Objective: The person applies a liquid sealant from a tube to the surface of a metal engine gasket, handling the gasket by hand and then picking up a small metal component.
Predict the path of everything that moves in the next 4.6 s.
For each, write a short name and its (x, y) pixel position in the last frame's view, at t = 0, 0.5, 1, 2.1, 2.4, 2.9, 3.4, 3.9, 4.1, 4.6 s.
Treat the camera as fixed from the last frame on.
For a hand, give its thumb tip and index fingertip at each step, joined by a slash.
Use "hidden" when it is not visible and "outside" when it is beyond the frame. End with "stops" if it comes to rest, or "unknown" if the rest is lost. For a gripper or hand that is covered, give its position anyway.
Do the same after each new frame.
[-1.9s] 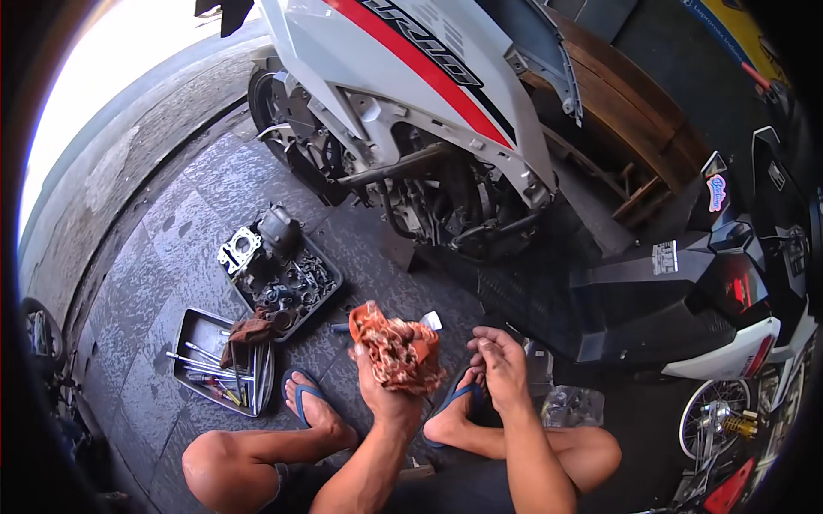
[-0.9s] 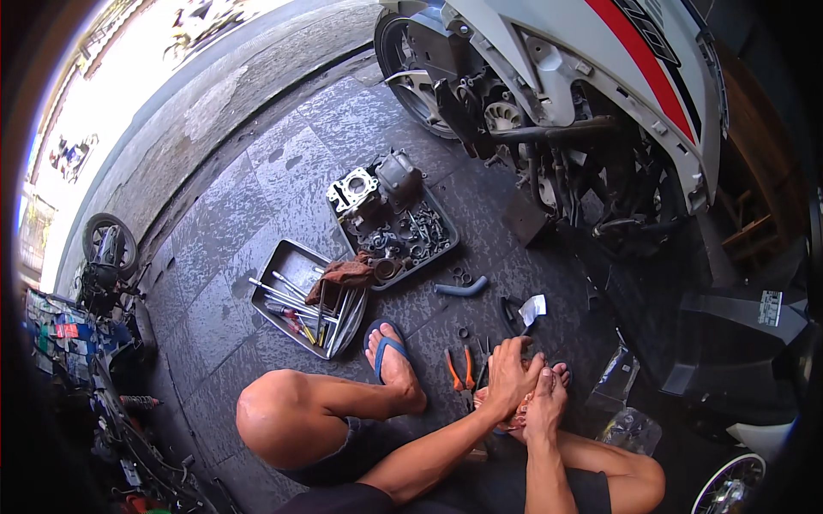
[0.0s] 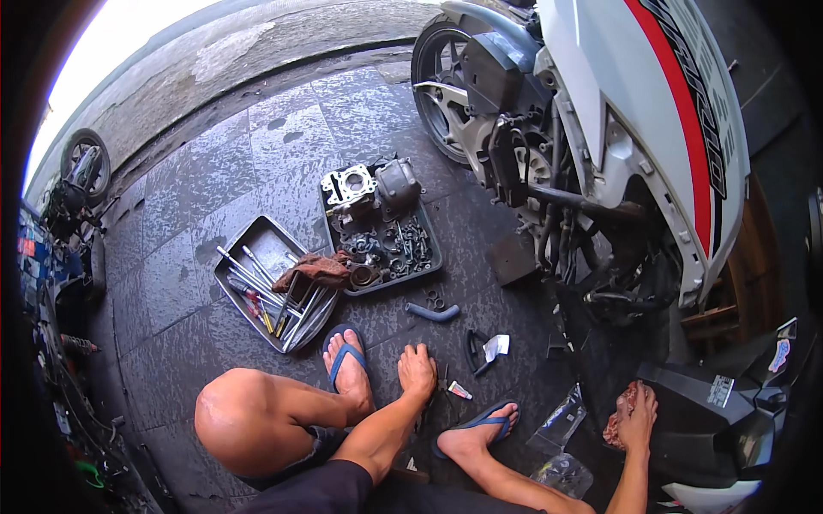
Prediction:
orange patterned rag: (621, 419) (626, 413) (625, 407) (637, 409) (633, 431) (654, 446) (503, 437) (469, 384) (465, 365) (419, 347)
silver engine cylinder head: (348, 188) (348, 188) (348, 188) (351, 198) (360, 197) (348, 156) (405, 311) (408, 326) (415, 333) (414, 330)
left hand: (432, 360)/(423, 351) (437, 361)/(427, 351) (450, 266)/(439, 271) (372, 214)/(363, 166) (362, 217)/(367, 164) (349, 163)/(337, 120) (408, 336)/(411, 278) (426, 354)/(428, 304) (409, 323)/(398, 293) (398, 320)/(395, 310)
right hand: (619, 399)/(639, 383) (636, 393)/(650, 379) (662, 388)/(668, 373) (636, 397)/(635, 391) (637, 415)/(649, 407) (658, 447)/(680, 436) (542, 426)/(538, 415) (481, 376)/(491, 368) (466, 364)/(478, 351) (413, 359)/(411, 350)

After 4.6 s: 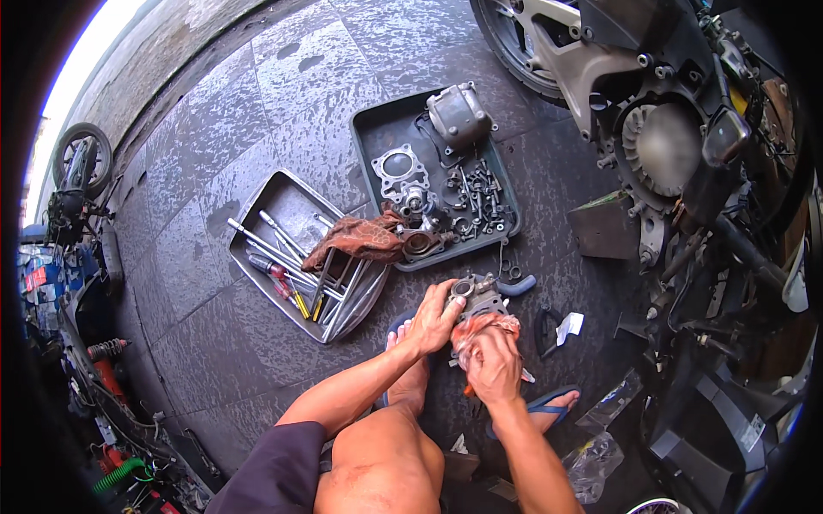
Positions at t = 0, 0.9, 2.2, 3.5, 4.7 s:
orange patterned rag: (484, 333) (489, 397) (688, 410) stops
small white sealant tube: (527, 375) (527, 375) (527, 375) (519, 360) (575, 433)
left hand: (461, 301)/(456, 282) (483, 392)/(495, 368) (418, 310)/(418, 305) (418, 453)/(454, 445) (555, 333)/(568, 312)
right hand: (477, 352)/(476, 340) (520, 381)/(516, 365) (446, 425)/(451, 426) (536, 366)/(541, 360) (582, 416)/(584, 402)

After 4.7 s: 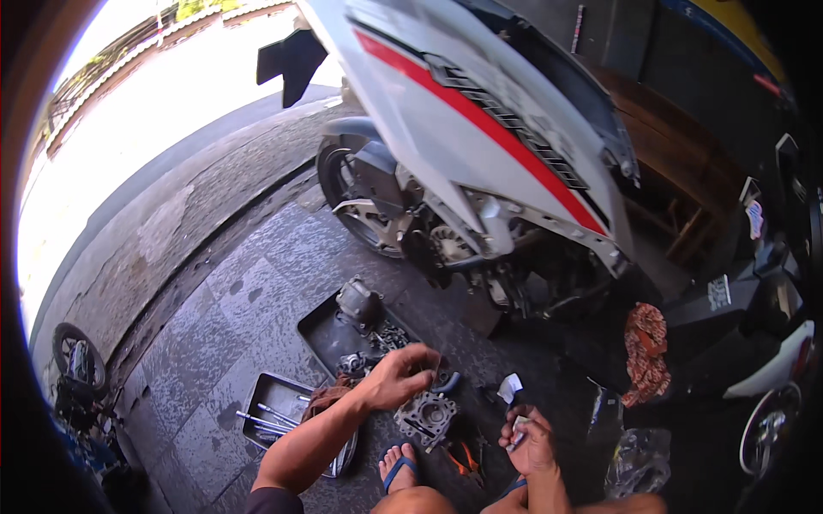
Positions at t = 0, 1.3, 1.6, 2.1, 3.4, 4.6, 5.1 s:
black metal engine gasket: (431, 369) (622, 449) (629, 437) (614, 411) hidden (575, 461) (584, 451)
small white sealant tube: (518, 432) (657, 450) (652, 451) (645, 452) hidden (590, 452) (612, 444)
left hand: (433, 378)/(440, 366) (620, 435)/(604, 452) (619, 426)/(615, 443) (594, 412)/(600, 406) (615, 440)/(607, 432) (593, 431)/(571, 453) (592, 435)/(576, 458)
right hand: (521, 421)/(517, 413) (642, 446)/(636, 451) (647, 441)/(640, 447) (630, 448)/(628, 445) (626, 433)/(614, 428) (591, 459)/(600, 444) (616, 444)/(616, 441)

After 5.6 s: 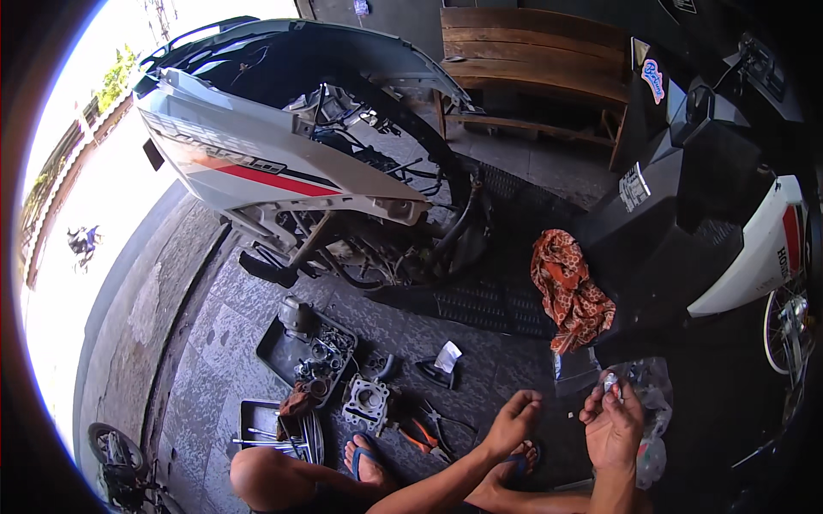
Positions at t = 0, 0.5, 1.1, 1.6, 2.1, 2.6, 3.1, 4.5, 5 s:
black metal engine gasket: (512, 416) (478, 420) (468, 444) (461, 458) (450, 466) (439, 472) (445, 474) (447, 467) (444, 467)
small white sealant tube: (612, 387) (523, 413) (506, 425) (493, 433) (486, 440) (479, 441) (476, 437) (476, 447) (483, 446)
left hand: (534, 403)/(543, 402) (455, 417)/(456, 382) (422, 427)/(485, 421) (417, 459)/(484, 436) (401, 463)/(476, 444) (390, 470)/(477, 454) (405, 478)/(476, 446) (403, 461)/(484, 444) (400, 462)/(480, 444)
right hand: (610, 391)/(605, 374) (515, 419)/(511, 405) (500, 431)/(496, 416) (485, 440)/(482, 425) (477, 447)/(474, 434) (476, 449)/(480, 434) (474, 445)/(478, 433) (477, 453)/(478, 445) (483, 454)/(485, 446)

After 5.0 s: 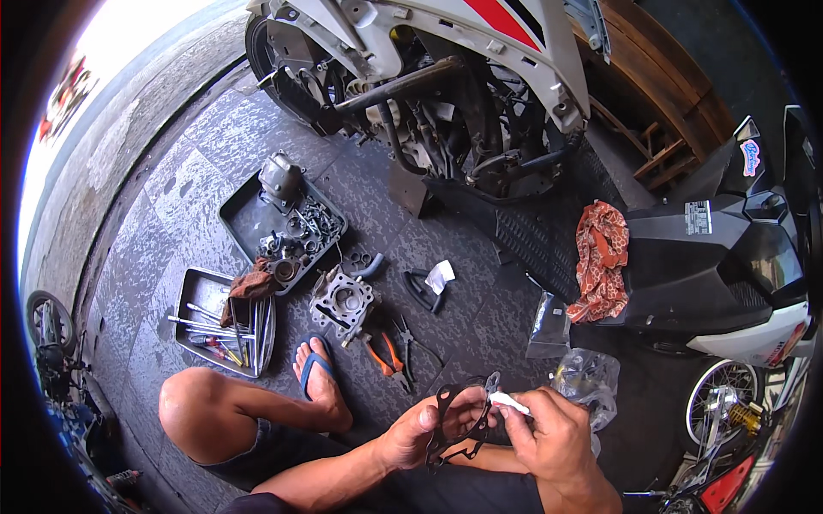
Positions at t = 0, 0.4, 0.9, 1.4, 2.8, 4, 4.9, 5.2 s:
black metal engine gasket: (462, 419) (462, 420) (457, 416) (459, 417) (456, 413) (449, 412) stops
small white sealant tube: (509, 402) (506, 407) (502, 419) (488, 429) (491, 431) (500, 425) (478, 450) (475, 448)
left hand: (423, 410)/(494, 396) (425, 415)/(489, 396) (414, 404)/(491, 391) (416, 407)/(491, 393) (412, 401)/(492, 386) (403, 402)/(481, 382) (404, 398)/(479, 373) (408, 404)/(482, 375)
right hand: (507, 411)/(513, 403) (500, 417)/(512, 405) (498, 426)/(509, 418) (490, 434)/(497, 426) (491, 438)/(500, 430) (498, 433)/(509, 427) (479, 455)/(486, 449) (474, 453)/(482, 446)

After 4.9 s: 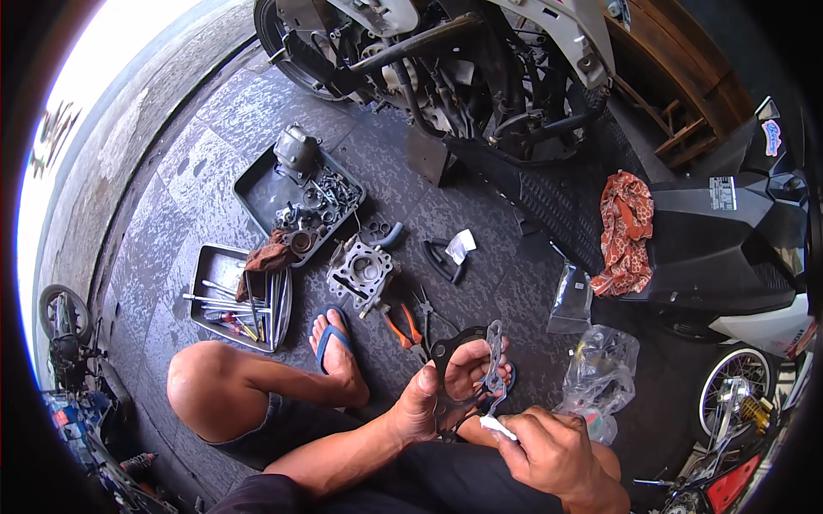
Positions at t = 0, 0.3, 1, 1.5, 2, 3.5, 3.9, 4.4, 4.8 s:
black metal engine gasket: (468, 377) (473, 378) (473, 375) (477, 377) (481, 386) (478, 389) (482, 390) stops
small white sealant tube: (498, 427) (495, 424) (475, 446) (474, 443) (490, 426) (518, 398) (494, 427) (492, 432) (483, 442)
left hand: (422, 368)/(501, 344) (427, 374)/(504, 346) (427, 372)/(501, 342) (438, 378)/(502, 344) (444, 387)/(500, 353) (435, 395)/(507, 356) (447, 396)/(510, 355) (463, 400)/(512, 358) (462, 395)/(510, 357)
right hand: (498, 432)/(506, 425) (494, 430)/(502, 422) (473, 450)/(484, 440) (474, 448)/(483, 438) (486, 431)/(497, 424) (508, 409)/(522, 401) (490, 431)/(503, 427) (486, 437)/(497, 430) (481, 444)/(488, 435)

